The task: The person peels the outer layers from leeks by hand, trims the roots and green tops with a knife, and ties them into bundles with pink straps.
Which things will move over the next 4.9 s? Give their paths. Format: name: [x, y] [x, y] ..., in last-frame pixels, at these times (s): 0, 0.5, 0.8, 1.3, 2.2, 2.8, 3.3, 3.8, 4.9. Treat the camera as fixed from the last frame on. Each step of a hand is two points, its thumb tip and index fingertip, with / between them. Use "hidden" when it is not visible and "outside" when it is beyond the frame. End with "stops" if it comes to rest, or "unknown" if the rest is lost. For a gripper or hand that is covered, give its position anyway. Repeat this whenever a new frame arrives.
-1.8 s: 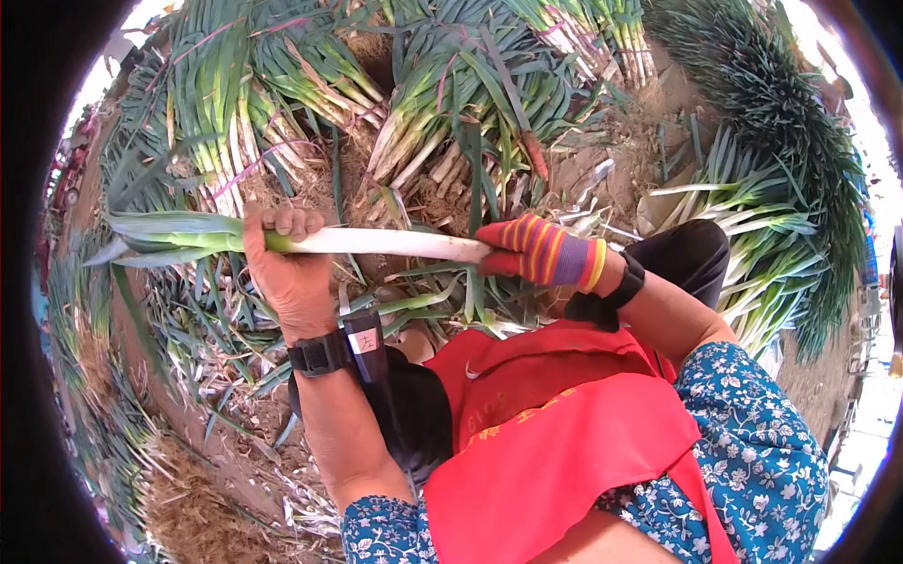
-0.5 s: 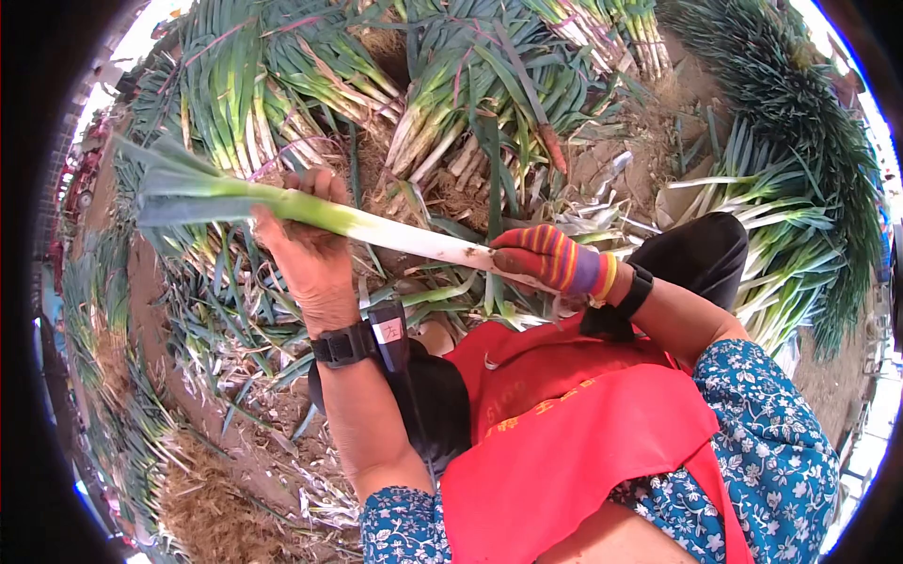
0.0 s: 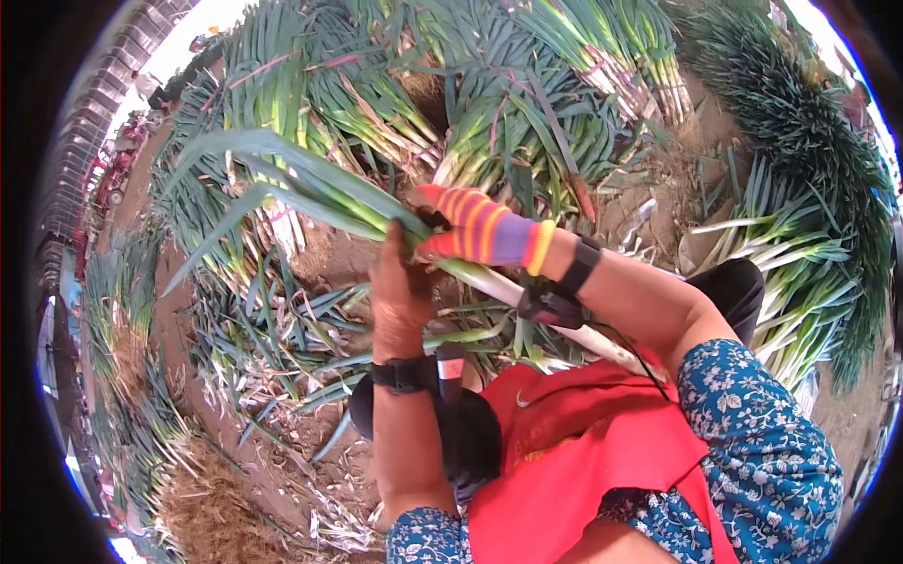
single long leek: [440, 258] [420, 263] [393, 281] [396, 284] [395, 271] [410, 289] [409, 297] [392, 303] [384, 279]
long leek leaf with a pale base: [317, 165] [367, 194] [548, 189] hidden hidden hidden hidden hidden hidden
left hand: [394, 227]/[415, 221] [381, 235]/[392, 238] [325, 263]/[341, 261] [306, 271]/[323, 264] [374, 239]/[387, 247] [317, 260]/[329, 264] [359, 249]/[362, 253] [340, 261]/[342, 266] [336, 251]/[338, 263]
right hand: [429, 254]/[425, 201] [440, 258]/[425, 219] [612, 256]/[604, 229] [511, 302]/[506, 273] [508, 316]/[502, 313] [585, 278]/[569, 264] [531, 320]/[524, 347] [604, 325]/[598, 300] [517, 421]/[507, 414]

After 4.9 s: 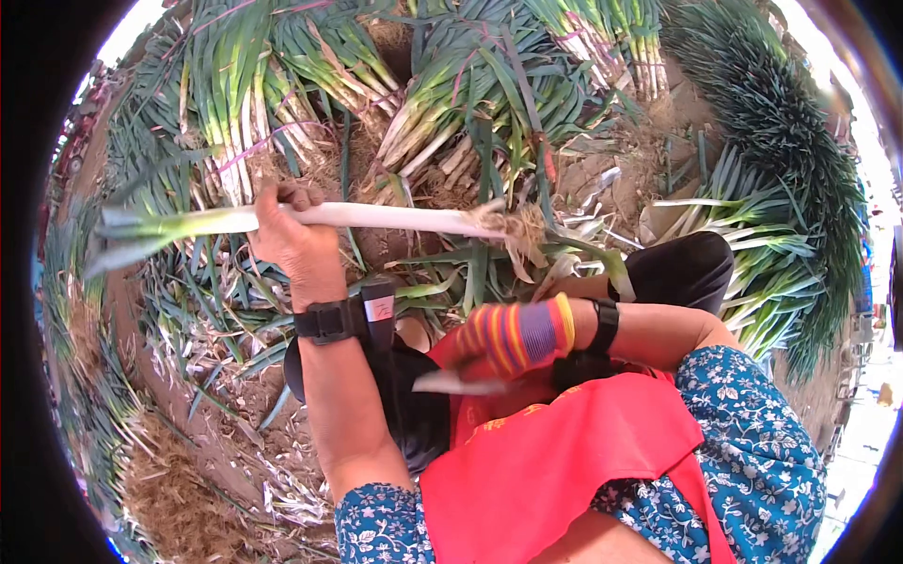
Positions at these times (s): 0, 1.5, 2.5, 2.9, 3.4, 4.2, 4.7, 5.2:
single long leek: [325, 214] [318, 226] [342, 221] [339, 218] [417, 140] hidden hidden hidden
left hand: [274, 182]/[275, 196] [270, 195]/[271, 205] [279, 180]/[279, 191] [306, 190]/[300, 187] [464, 155]/[460, 159] [419, 150]/[418, 153] [374, 162]/[380, 169] [389, 151]/[392, 153]
right hand: [470, 381]/[458, 373] [469, 246]/[470, 231] [542, 308]/[524, 286] [518, 289]/[516, 273] [490, 267]/[481, 228] [687, 175]/[692, 165] [536, 169]/[547, 148] [535, 160]/[546, 158]

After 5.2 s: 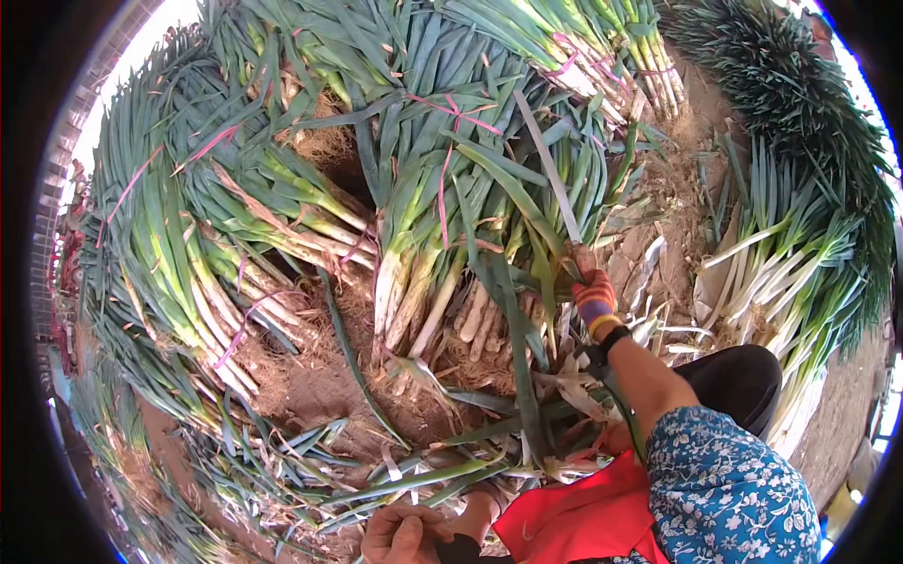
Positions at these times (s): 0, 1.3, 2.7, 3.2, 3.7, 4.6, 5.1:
long knife with a brown handle: [553, 178] [559, 63] [420, 92] [614, 159] [581, 110] [566, 93] [560, 113]
long leek leaf with a pale base: hidden [565, 329] [470, 516] [561, 368] [561, 250] [583, 260] [629, 266]
bundle of leeks: [430, 190] [490, 298] [285, 333] stops
bundle of leeks: [522, 240] [522, 240] [522, 240] [522, 240] [531, 220] [539, 218] [570, 245]
left hand: [411, 518]/[415, 513] [425, 451]/[411, 452] [335, 557]/[345, 548] [494, 498]/[500, 492] [528, 321]/[520, 320] [544, 297]/[542, 293] [602, 371]/[587, 355]
right hand: [570, 285]/[583, 274] [549, 235]/[536, 217] [522, 378]/[553, 315] [614, 250]/[630, 240] [584, 142]/[597, 132] [581, 145]/[595, 141] [589, 155]/[592, 138]

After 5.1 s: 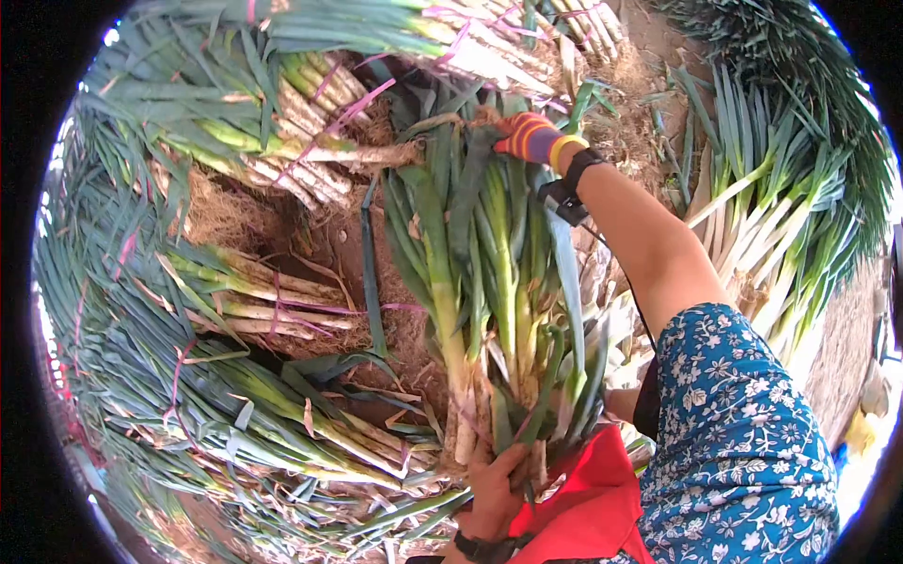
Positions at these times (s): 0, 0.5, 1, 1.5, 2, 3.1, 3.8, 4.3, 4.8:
long knife with a brown handle: [451, 96] [427, 218] [427, 412] [456, 342] [460, 547] hidden [532, 181] [549, 149] [523, 169]
long leek leaf with a pale base: [567, 275] [598, 237] hidden hidden hidden hidden [482, 295] [511, 295] [470, 296]
bundle of leeks: [487, 268] [479, 339] [509, 394] [514, 403] [514, 424] [280, 436] [293, 325] stops
bundle of leeks: [367, 25] [367, 25] [367, 25] [367, 25] [367, 25] [367, 25] [367, 25] [367, 25] [406, 173]
knotted pink strap: [454, 42] [454, 42] [454, 42] [454, 42] [454, 42] [454, 42] [454, 42] [454, 42] [487, 161]
faded pink and tan strap: [444, 123] [445, 245] [487, 350] [487, 336] [492, 436] hidden [189, 298] stops
left hand: [522, 449]/[510, 423] [514, 524]/[508, 510] outside outside/[528, 562] outside outside [473, 476]/[472, 463] [533, 351]/[529, 340] [505, 308]/[502, 298]
right hand: [492, 147]/[494, 121] [510, 303]/[522, 276] [562, 433]/[552, 410] [565, 413]/[545, 417] [548, 563]/[534, 542] unknown

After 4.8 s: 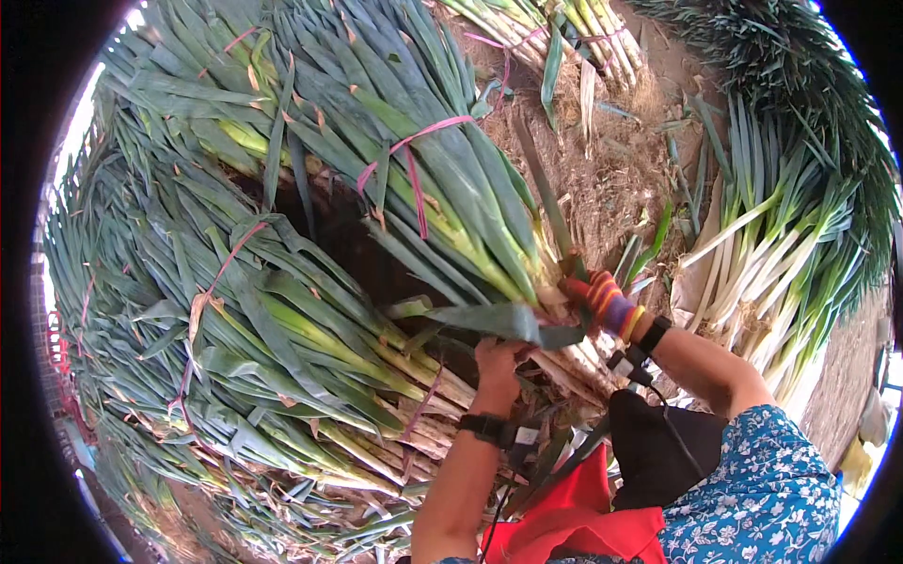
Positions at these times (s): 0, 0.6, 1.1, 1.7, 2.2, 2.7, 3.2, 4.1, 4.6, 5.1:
long knife with a brown handle: [546, 197] [535, 218] [527, 247] [626, 262] [798, 182] [662, 298] [528, 304] [502, 329] [513, 338] [543, 354]
long leek leaf with a pale base: [487, 319] [492, 357] [484, 379] [508, 311] [671, 288] [651, 294] stops
bundle of leeks: [437, 197] [447, 212] [431, 237] [445, 229] stops
knotted pink strap: [539, 264] [520, 330] [512, 370] [568, 391] [535, 359] [519, 347] [522, 348] [523, 355] [518, 353] [533, 364]
thin pink strap: [402, 145] [392, 144] [386, 168] [392, 160] stops
left hand: [520, 332]/[517, 322] [493, 334]/[463, 317] [488, 389]/[482, 371] [463, 486]/[495, 483] [536, 377]/[524, 372] [510, 344]/[500, 353] [521, 364]/[506, 357] [516, 370]/[508, 367] [516, 369]/[502, 360] [520, 376]/[509, 375]
right hand: [566, 307]/[560, 283] [552, 307]/[551, 310] [546, 344]/[542, 334] [658, 342]/[655, 329] [779, 237]/[791, 219] [689, 363]/[698, 336] [620, 366]/[628, 338] [607, 351]/[605, 325] [605, 357]/[602, 330] [636, 381]/[629, 372]

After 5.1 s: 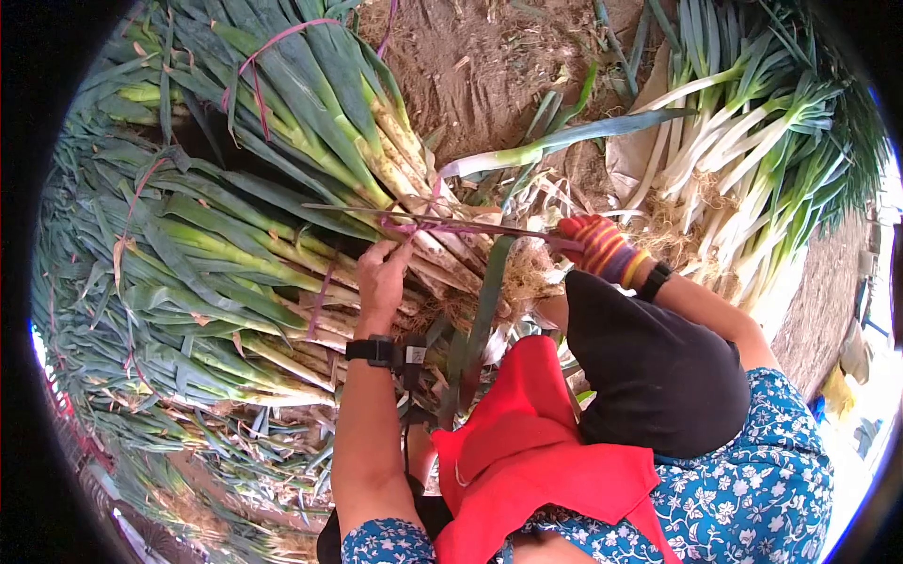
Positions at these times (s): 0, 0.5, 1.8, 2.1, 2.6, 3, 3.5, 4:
long knife with a brown handle: [437, 221] [413, 215] [349, 53] [411, 95] [278, 75] [172, 199] [261, 222] [130, 299]
knotted pink strap: [412, 228] [427, 232] [279, 0] [276, 17] [187, 257] [116, 237] [144, 247] [150, 456]
thin pink strap: [254, 59] [254, 59] [268, 66] [280, 101] [255, 268] [155, 236] [179, 231] [179, 420]
faded pink and tan strap: [120, 244] [120, 244] [120, 244] [120, 244] [120, 244] [119, 257] [143, 260] [184, 424]
left hand: [407, 247]/[400, 249] [403, 254]/[403, 255] [246, 91]/[241, 81] [258, 115]/[249, 117] [229, 317]/[224, 302] [124, 267]/[119, 262] [138, 265]/[138, 267] [183, 459]/[185, 453]
right hand: [560, 249]/[549, 237] [535, 237]/[531, 224] [421, 136]/[425, 116] [500, 194]/[498, 180] [419, 143]/[412, 124] [245, 237]/[246, 210] [323, 264]/[325, 235] [244, 367]/[239, 349]

